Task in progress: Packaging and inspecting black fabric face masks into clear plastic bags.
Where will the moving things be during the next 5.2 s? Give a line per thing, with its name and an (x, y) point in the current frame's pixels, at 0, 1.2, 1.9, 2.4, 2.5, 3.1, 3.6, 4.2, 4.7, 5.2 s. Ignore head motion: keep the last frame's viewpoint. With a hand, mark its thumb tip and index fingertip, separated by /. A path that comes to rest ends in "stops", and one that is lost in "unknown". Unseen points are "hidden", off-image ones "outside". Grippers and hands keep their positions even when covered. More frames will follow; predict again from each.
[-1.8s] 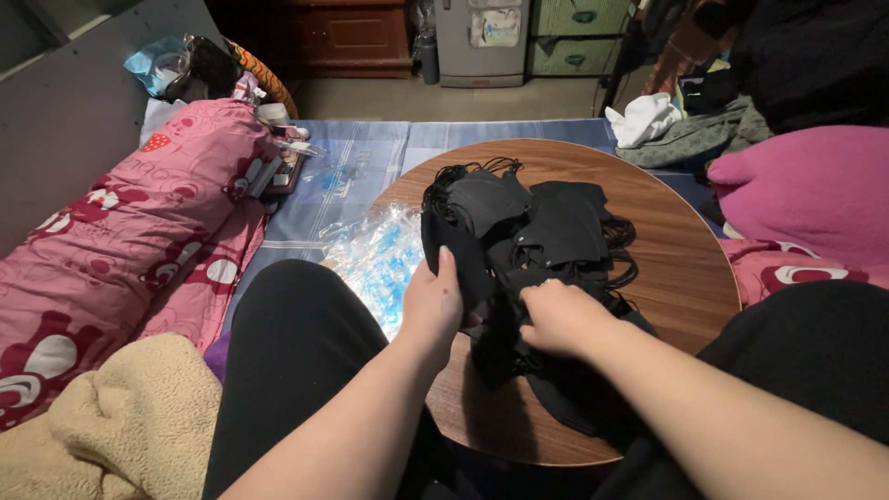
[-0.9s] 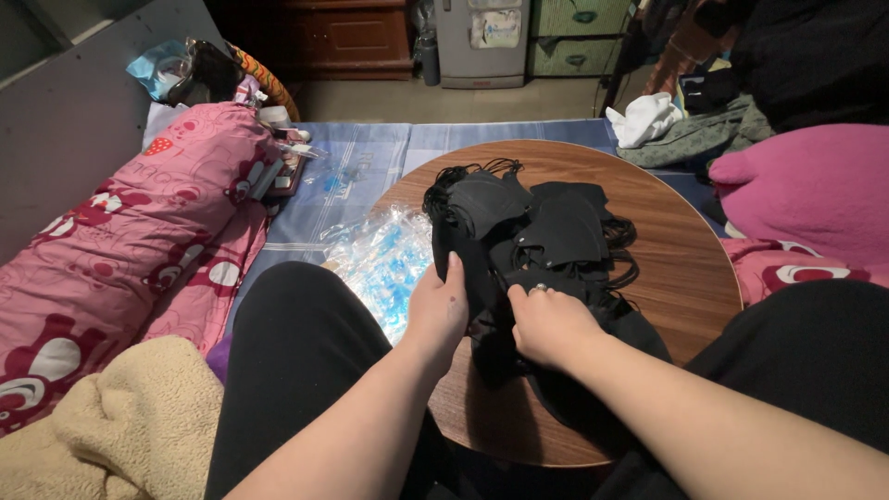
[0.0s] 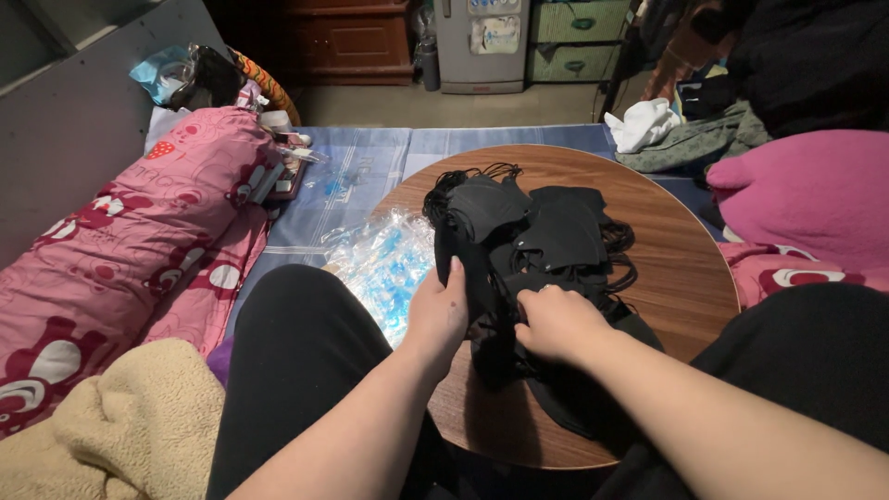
stack of black face masks: (468, 278) (469, 278) (467, 276) (438, 259) (449, 263) (480, 278) (483, 272) (506, 286) (505, 286) (515, 303)
black fabric face mask: (525, 314) (525, 312) (525, 312) (566, 267) (558, 258) (542, 280) (545, 260) (517, 283) hidden hidden
left hand: (456, 258)/(464, 277) (455, 258)/(461, 274) (457, 258)/(463, 274) (440, 250)/(448, 263) (458, 248)/(466, 264) (498, 273)/(500, 293) (493, 268)/(497, 288) (459, 240)/(520, 270) (525, 281)/(527, 300) (522, 270)/(525, 301)
right hand: (523, 329)/(533, 319) (528, 330)/(531, 316) (550, 312)/(532, 297) (572, 261)/(558, 241) (576, 247)/(560, 223) (538, 247)/(534, 262) (557, 214)/(561, 209) (514, 247)/(518, 236) (504, 251)/(496, 222) (512, 247)/(497, 233)

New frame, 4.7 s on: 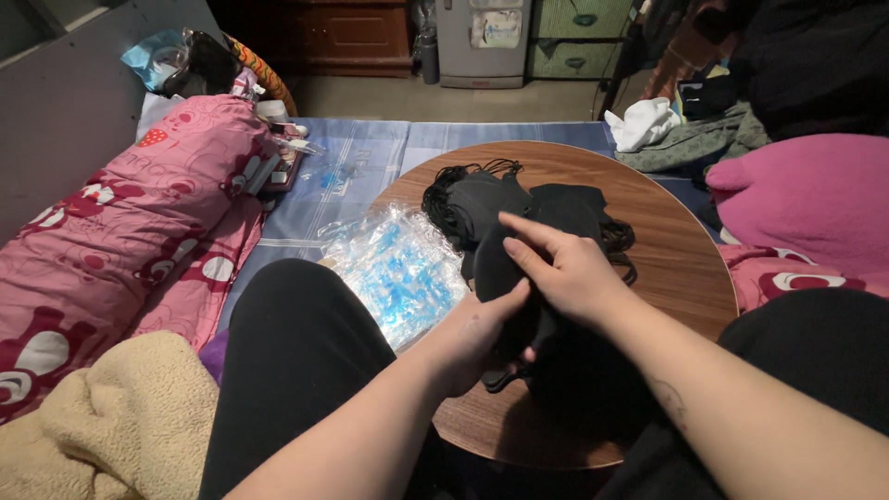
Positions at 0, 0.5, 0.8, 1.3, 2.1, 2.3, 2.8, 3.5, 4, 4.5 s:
stack of black face masks: (508, 282) (519, 299) (447, 253) (436, 256) (438, 256) (437, 255) (460, 256) (507, 280) (506, 283) (511, 288)
black fabric face mask: hidden hidden (535, 315) (535, 315) (524, 308) (524, 304) (530, 246) (515, 277) hidden hidden
left hand: (529, 277)/(529, 297) (528, 266)/(528, 297) (435, 231)/(454, 260) (420, 234)/(436, 259) (420, 233)/(437, 257) (419, 235)/(435, 257) (452, 236)/(473, 259) (513, 251)/(517, 280) (537, 278)/(529, 303) (519, 265)/(519, 294)
right hand: (509, 246)/(501, 217) (517, 243)/(502, 228) (583, 250)/(582, 236) (550, 327)/(555, 304) (520, 332)/(531, 301) (532, 312)/(535, 299) (543, 224)/(542, 211) (510, 258)/(521, 240) (513, 245)/(502, 226) (522, 236)/(508, 224)

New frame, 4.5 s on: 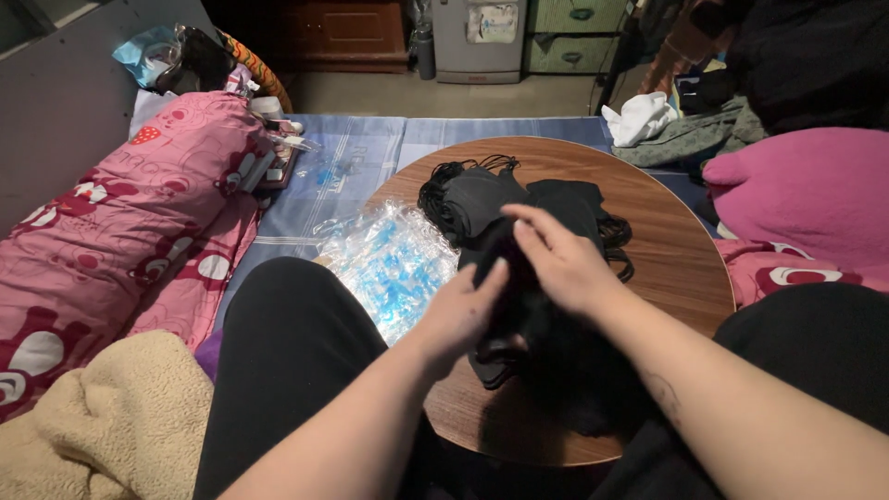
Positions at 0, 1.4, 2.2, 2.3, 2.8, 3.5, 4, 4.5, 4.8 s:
stack of black face masks: (506, 282) (428, 247) (496, 268) (502, 268) (497, 269) (514, 296) (509, 296) (510, 283) (513, 266)
black fabric face mask: hidden (523, 279) (507, 262) (507, 265) hidden hidden hidden hidden hidden
left hand: (513, 259)/(514, 288) (410, 231)/(423, 249) (450, 214)/(519, 246) (481, 226)/(521, 256) (515, 252)/(516, 271) (541, 283)/(541, 301) (524, 270)/(526, 291) (508, 254)/(513, 286) (499, 260)/(496, 293)
right hand: (517, 230)/(503, 218) (529, 280)/(523, 270) (508, 247)/(523, 244) (513, 247)/(529, 242) (505, 251)/(506, 227) (500, 241)/(486, 244) (497, 244)/(481, 224) (507, 252)/(512, 255) (518, 240)/(527, 244)

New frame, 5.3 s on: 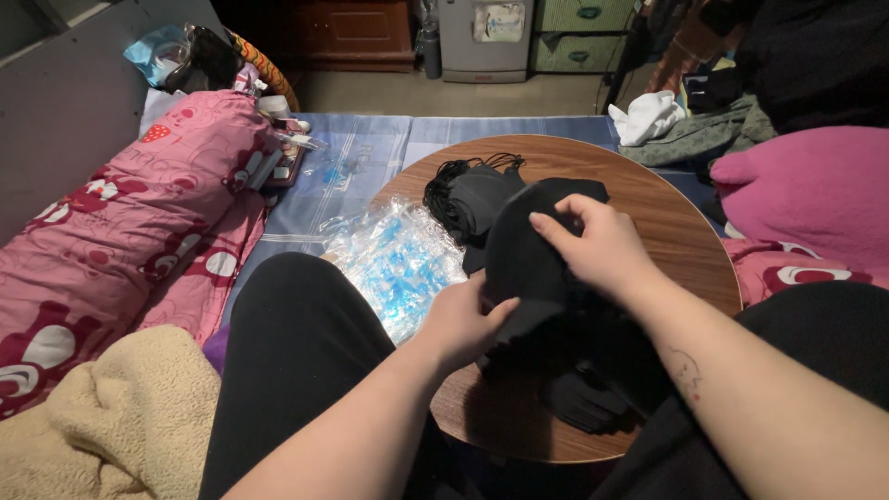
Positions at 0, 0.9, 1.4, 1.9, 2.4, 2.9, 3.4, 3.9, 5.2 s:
stack of black face masks: (531, 257) (582, 191) (552, 215) (479, 250) (446, 250) (451, 254) (436, 250) (429, 244) (503, 276)
black fabric face mask: hidden (524, 305) (524, 305) (524, 305) (524, 305) (524, 305) (522, 305) (528, 269) (509, 275)
left hand: (514, 306)/(492, 307) (481, 323)/(470, 286) (473, 282)/(468, 288) (477, 233)/(479, 257) (441, 233)/(446, 248) (447, 240)/(450, 257) (430, 243)/(437, 260) (435, 238)/(437, 254) (494, 237)/(508, 258)
right hand: (534, 222)/(551, 217) (629, 154)/(624, 179) (569, 182)/(581, 196) (524, 247)/(524, 247) (507, 325)/(514, 286) (506, 331)/(506, 289) (518, 312)/(486, 301) (526, 263)/(528, 251) (509, 239)/(509, 230)

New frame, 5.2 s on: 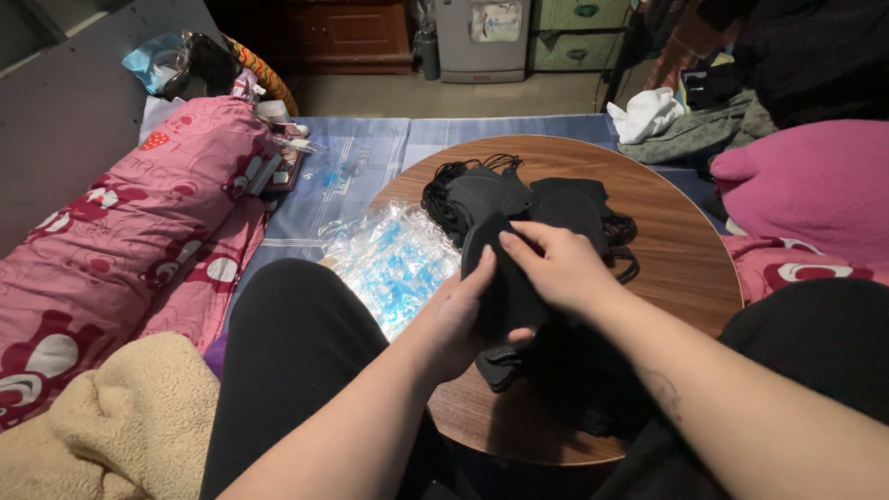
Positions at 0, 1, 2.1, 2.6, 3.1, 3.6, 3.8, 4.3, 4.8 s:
stack of black face masks: (500, 278) (487, 267) (435, 261) (437, 261) (439, 262) (442, 259) (440, 259) (422, 257) (451, 260)
black fabric face mask: hidden hidden (524, 303) (524, 303) (524, 303) (523, 303) (524, 302) (554, 280) (523, 217)
left hand: (490, 239)/(506, 260) (468, 241)/(476, 265) (415, 239)/(421, 261) (416, 245)/(426, 265) (418, 246)/(431, 266) (422, 244)/(432, 266) (420, 243)/(429, 265) (405, 241)/(414, 261) (448, 234)/(463, 254)
right hand: (505, 241)/(506, 232) (512, 269)/(512, 249) (506, 339)/(531, 287) (509, 329)/(527, 289) (522, 323)/(531, 296) (536, 309)/(520, 284) (533, 298)/(515, 293) (555, 257)/(545, 270) (538, 207)/(548, 190)

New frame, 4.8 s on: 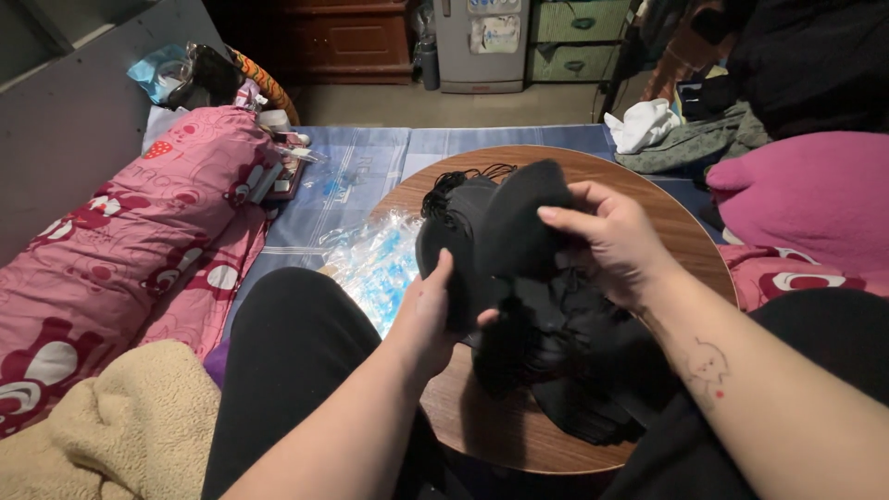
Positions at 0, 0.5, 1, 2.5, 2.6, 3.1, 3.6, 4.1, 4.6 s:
stack of black face masks: (450, 268) (462, 262) (472, 270) (494, 278) (499, 281) (497, 295) (512, 301) (494, 283) (503, 327)
black fabric face mask: (521, 225) (503, 266) (504, 272) (508, 278) hidden hidden hidden hidden hidden
left hand: (448, 243)/(462, 262) (463, 234)/(492, 260) (479, 241)/(492, 262) (488, 251)/(495, 270) (496, 253)/(502, 272) (524, 282)/(515, 293) (521, 294)/(519, 308) (490, 253)/(494, 287) (493, 328)/(496, 339)
right hand: (536, 215)/(546, 199) (517, 253)/(521, 230) (509, 259)/(514, 232) (507, 252)/(515, 229) (504, 254)/(511, 226) (488, 257)/(475, 227) (491, 257)/(499, 238) (507, 311)/(509, 279) (531, 348)/(531, 324)

